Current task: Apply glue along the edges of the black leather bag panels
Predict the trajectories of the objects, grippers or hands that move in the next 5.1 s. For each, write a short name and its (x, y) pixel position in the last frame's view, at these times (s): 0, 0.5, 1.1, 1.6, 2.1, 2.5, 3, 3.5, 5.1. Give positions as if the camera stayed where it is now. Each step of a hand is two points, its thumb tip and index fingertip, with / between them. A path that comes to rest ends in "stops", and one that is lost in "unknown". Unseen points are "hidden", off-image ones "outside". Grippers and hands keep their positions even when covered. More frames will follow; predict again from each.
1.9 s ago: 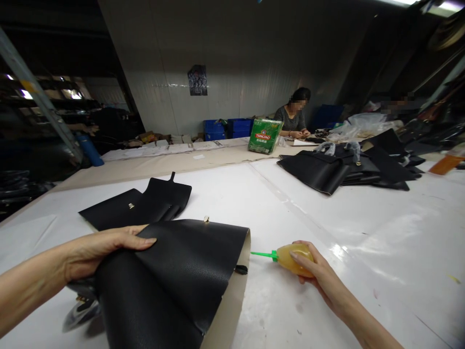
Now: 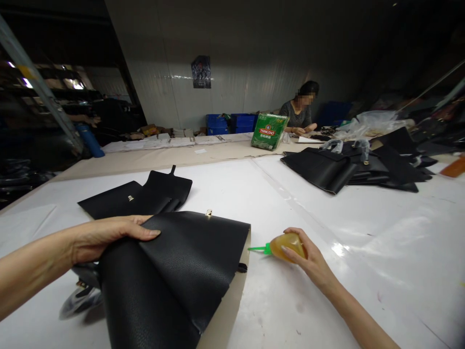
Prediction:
glue squeeze bottle with green nozzle: (286, 247) (287, 246) (286, 257) (286, 243) (288, 252) (289, 258) (293, 271) (296, 279) (293, 292)
left hand: (161, 235)/(172, 227) (160, 235)/(173, 228) (160, 236)/(171, 228) (159, 236)/(171, 228) (159, 238)/(171, 229) (157, 239)/(170, 230) (157, 244)/(169, 236) (158, 242)/(169, 236) unknown
right hand: (286, 245)/(287, 234) (287, 245)/(288, 236) (287, 253)/(287, 242) (286, 243)/(287, 233) (287, 247)/(288, 236) (290, 251)/(290, 241) (295, 266)/(295, 255) (298, 273)/(298, 262) (295, 283)/(296, 269)

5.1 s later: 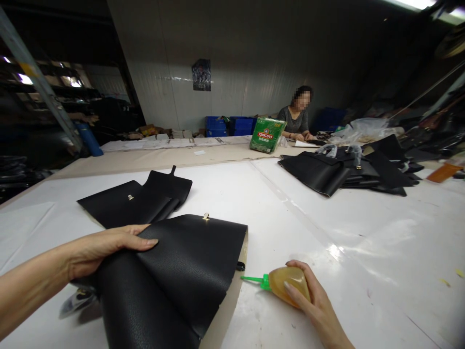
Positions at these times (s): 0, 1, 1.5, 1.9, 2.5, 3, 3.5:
glue squeeze bottle with green nozzle: (288, 285) (285, 283) (283, 294) (281, 305) (277, 315) (280, 300) (278, 316)
black leather bag panel with gold clasp: hidden (170, 282) (170, 285) (168, 291) (164, 297) stops
right hand: (289, 277)/(291, 265) (286, 281)/(288, 266) (283, 289)/(284, 273) (281, 300)/(282, 283) (277, 314)/(279, 295) (281, 299)/(285, 283) (281, 303)/(281, 284)

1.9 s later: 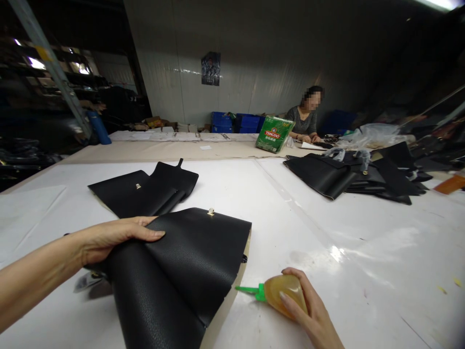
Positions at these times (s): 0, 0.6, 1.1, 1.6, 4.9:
glue squeeze bottle with green nozzle: (284, 295) (280, 303) (283, 290) (280, 304) hidden
right hand: (285, 289)/(285, 275) (281, 302)/(282, 286) (284, 289)/(288, 275) (284, 292)/(285, 276) unknown

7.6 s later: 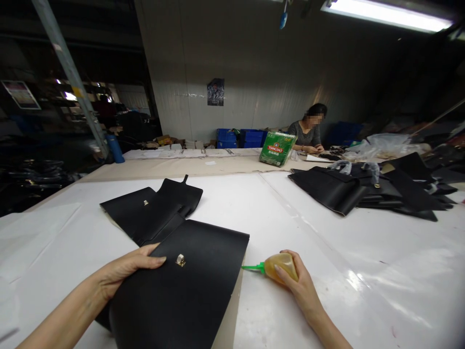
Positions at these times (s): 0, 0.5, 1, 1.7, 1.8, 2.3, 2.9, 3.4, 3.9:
glue squeeze bottle with green nozzle: (280, 269) (279, 265) (278, 248) (279, 295) (279, 287) (279, 287) (283, 316) (280, 332) (278, 341)
black leather bag panel with gold clasp: (179, 283) (179, 276) (181, 268) (178, 280) (180, 280) (178, 293) (179, 297) stops
right hand: (279, 264)/(283, 256) (279, 260)/(283, 252) (278, 245)/(282, 239) (278, 285)/(279, 270) (278, 284)/(280, 269) (277, 286)/(280, 270) (280, 310)/(282, 290) (277, 326)/(279, 302) (277, 339)/(279, 311)

